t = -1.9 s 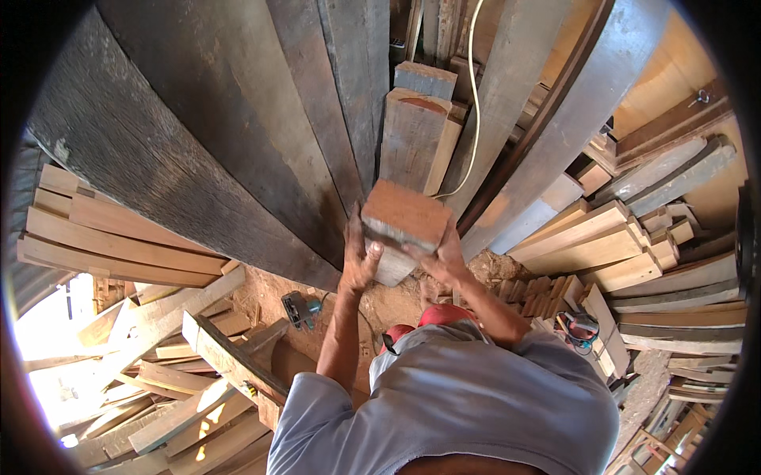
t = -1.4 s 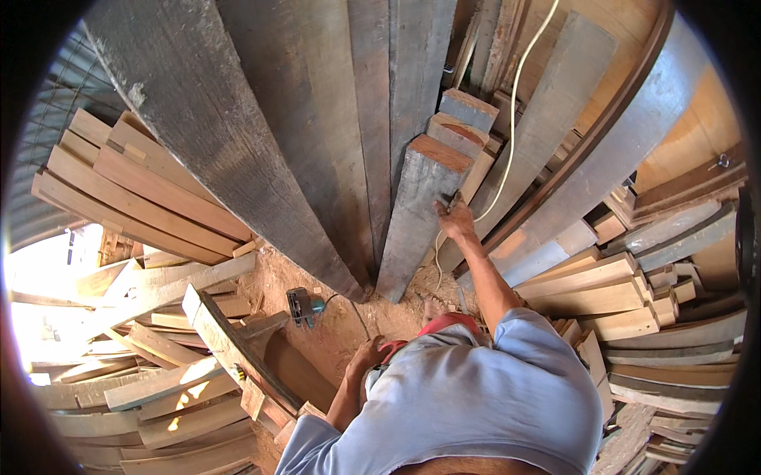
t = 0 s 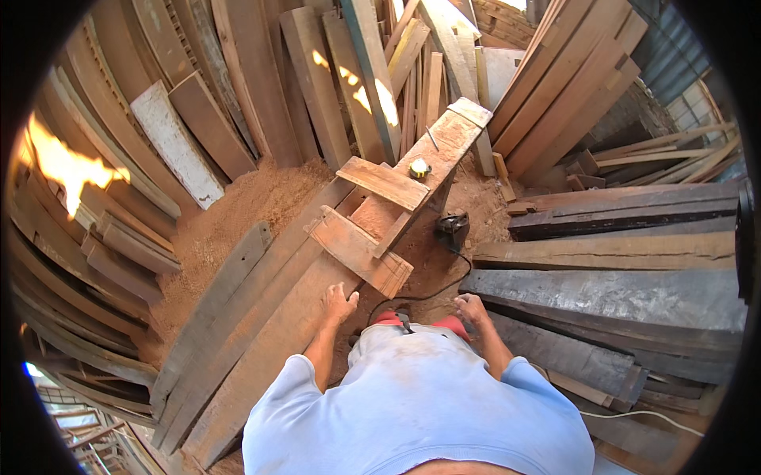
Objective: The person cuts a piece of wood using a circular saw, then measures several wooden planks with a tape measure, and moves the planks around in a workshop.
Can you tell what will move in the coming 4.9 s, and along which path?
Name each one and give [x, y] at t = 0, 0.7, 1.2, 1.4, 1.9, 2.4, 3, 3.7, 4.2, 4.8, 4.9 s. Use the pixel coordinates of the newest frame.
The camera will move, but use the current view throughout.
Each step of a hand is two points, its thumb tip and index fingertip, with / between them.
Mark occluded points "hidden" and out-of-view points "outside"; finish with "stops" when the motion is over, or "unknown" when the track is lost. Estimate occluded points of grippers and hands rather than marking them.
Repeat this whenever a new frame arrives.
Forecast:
thin dark pencil: [433, 139] [433, 139] [433, 138] [433, 140] [404, 144] [387, 187] [363, 251] [385, 224] hidden hidden hidden
L-shaped wooden square jig: [384, 185] [384, 185] [384, 185] [384, 185] [384, 185] [384, 185] [384, 185] [384, 185] [387, 186] [397, 144] [424, 129]
left hand: [355, 295]/[340, 287] [357, 307]/[333, 297] [358, 295]/[344, 309] [357, 292]/[342, 309] [357, 285]/[342, 302] [355, 295]/[342, 292] [361, 398]/[363, 400] [317, 354]/[297, 351] [321, 354]/[296, 346] [315, 345]/[294, 350] [315, 340]/[296, 347]
right hand: [455, 299]/[455, 302] [446, 187]/[448, 184] [443, 151]/[444, 151] [440, 152]/[442, 144] [407, 149]/[409, 149] [368, 247]/[364, 239] [370, 271]/[368, 244] [374, 241]/[388, 225] [400, 230]/[402, 235] [425, 193]/[418, 192] [439, 178]/[432, 179]

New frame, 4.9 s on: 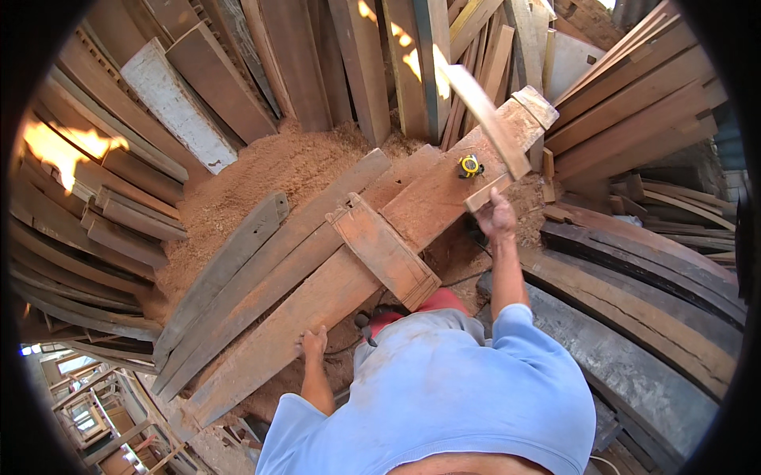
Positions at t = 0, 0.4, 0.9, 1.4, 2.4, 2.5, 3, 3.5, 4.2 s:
thin dark pencil: hidden hidden hidden hidden hidden hidden [483, 295] [454, 249] hidden
L-shaped wooden square jig: [486, 121] [519, 124] stops
short wide board with broken end: [383, 251] [383, 251] [383, 251] [383, 251] [383, 251] [383, 251] [383, 251] [383, 251] [399, 241]
left hand: [326, 327]/[305, 330] [349, 309]/[321, 310] [351, 305]/[320, 303] [349, 318]/[322, 292] [346, 322]/[320, 293] [347, 321]/[321, 293] [366, 336]/[347, 320] [347, 320]/[325, 307] [321, 306]/[301, 289]
right hand: [493, 188]/[486, 188] [507, 173]/[503, 175] [493, 214]/[493, 220] [465, 343]/[466, 346] [456, 372]/[455, 371] [456, 364]/[455, 363] [477, 296]/[480, 295] [430, 268]/[448, 246] [412, 258]/[429, 234]

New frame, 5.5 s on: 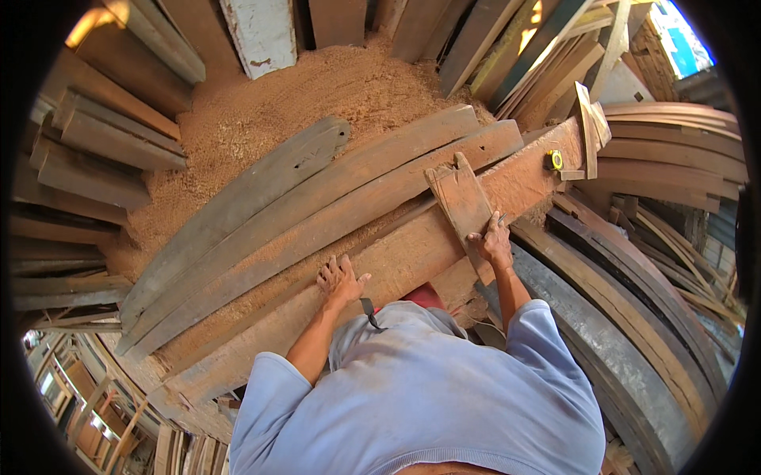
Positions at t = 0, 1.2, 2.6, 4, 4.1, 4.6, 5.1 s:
short wide board with broken end: [467, 216] [493, 198] [503, 183] stops
long brown plank: [329, 224] [329, 224] [353, 227] [379, 236] [381, 235] [275, 254] [275, 254]
left hand: [367, 277]/[343, 257] [359, 281]/[336, 257] [377, 268]/[353, 247] [333, 242]/[342, 221] [332, 237]/[342, 219] [384, 210]/[362, 207] [398, 229]/[381, 230]
right hand: [472, 237]/[501, 214] [500, 209]/[511, 213] [501, 121]/[510, 124] [510, 125]/[508, 131] [509, 128]/[508, 130] [456, 92]/[458, 93] [449, 111]/[453, 110]

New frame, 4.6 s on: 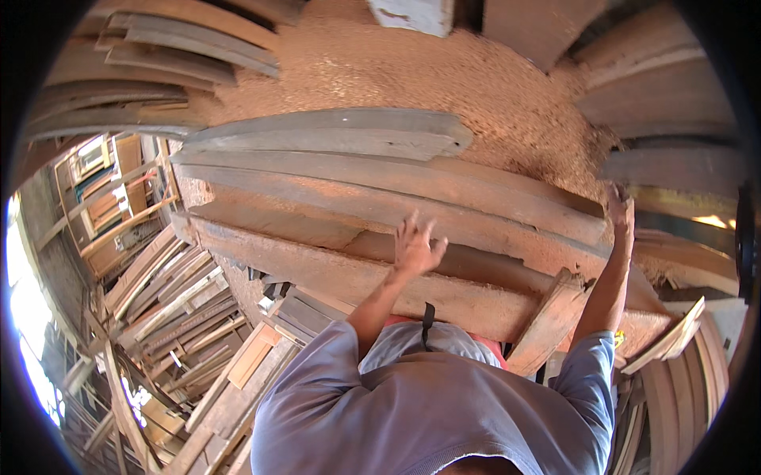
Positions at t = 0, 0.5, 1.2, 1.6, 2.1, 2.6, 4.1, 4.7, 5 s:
thin dark pencil: hidden hidden hidden [483, 260] [466, 268] [481, 247] hidden [315, 233] [323, 228]
left hand: [444, 241]/[430, 219] [443, 262]/[431, 249] [445, 254]/[434, 240] [445, 256]/[435, 228] [357, 301]/[348, 284] [367, 285]/[367, 278] [372, 298]/[374, 293] [351, 307]/[357, 307] [322, 321]/[324, 316]
right hand: [610, 184]/[612, 183] [590, 188]/[596, 188] [534, 207]/[541, 193] [467, 282]/[479, 254] [453, 286]/[463, 259] [466, 261]/[477, 247] [434, 273]/[442, 261] [320, 251]/[317, 230] [326, 244]/[324, 223]

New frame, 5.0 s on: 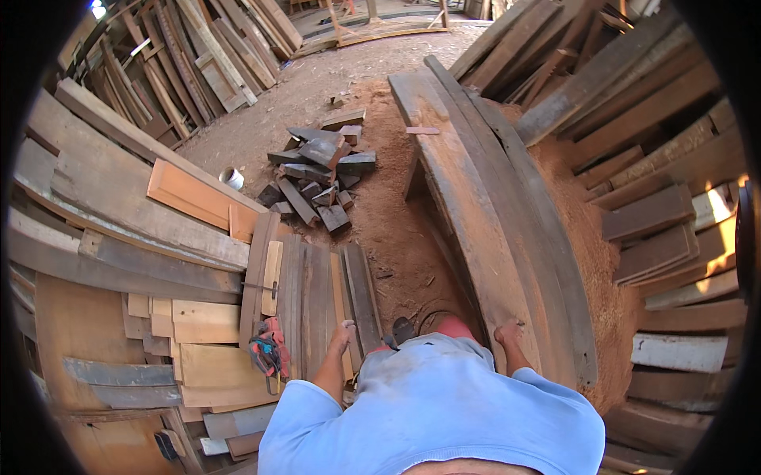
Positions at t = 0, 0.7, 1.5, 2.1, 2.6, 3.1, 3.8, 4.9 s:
thin dark pencil: [518, 325] [467, 187] hidden hidden hidden hidden hidden hidden
small pinkish wood strip: [422, 131] [422, 131] [433, 143] hidden hidden hidden hidden hidden
left hand: [353, 325]/[354, 321] [353, 276]/[353, 280] [345, 218]/[346, 224] [325, 163]/[325, 167] [318, 180]/[321, 184] [339, 91]/[339, 95] [359, 65]/[357, 68] [407, 53]/[407, 57]
right hand: [501, 330]/[518, 323] [454, 199]/[463, 192] [440, 157]/[445, 150] [437, 109]/[452, 109] [437, 87]/[447, 91] [440, 94]/[444, 105] [434, 90]/[437, 98] [417, 87]/[414, 93]

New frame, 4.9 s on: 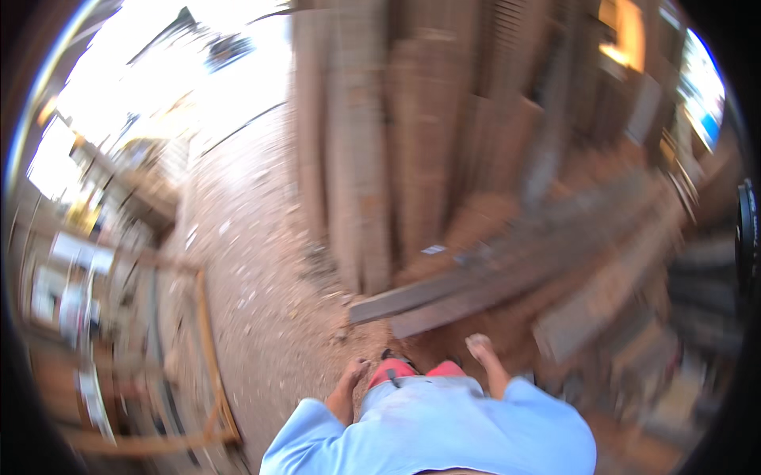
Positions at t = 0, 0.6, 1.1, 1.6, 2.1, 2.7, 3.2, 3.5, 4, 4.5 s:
long brown plank: [535, 271] [535, 271] [535, 271] [535, 271] [535, 271] [535, 271] [490, 288] [511, 295] [528, 293] [539, 297]
left hand: [369, 362]/[368, 362] [398, 331]/[397, 328] [326, 341]/[322, 341] [349, 335]/[349, 335] [369, 343]/[368, 344] [381, 335]/[377, 337] [390, 320]/[393, 323] [399, 334]/[399, 335] [394, 329]/[410, 340] [442, 354]/[447, 343]
right hand: [465, 341]/[468, 345] [483, 392]/[485, 395] [436, 348]/[433, 353] [438, 374]/[438, 382] [434, 393]/[437, 396] [414, 411]/[431, 406] [422, 412]/[438, 407] [420, 400]/[439, 398] [437, 347]/[436, 344] [454, 354]/[451, 358]

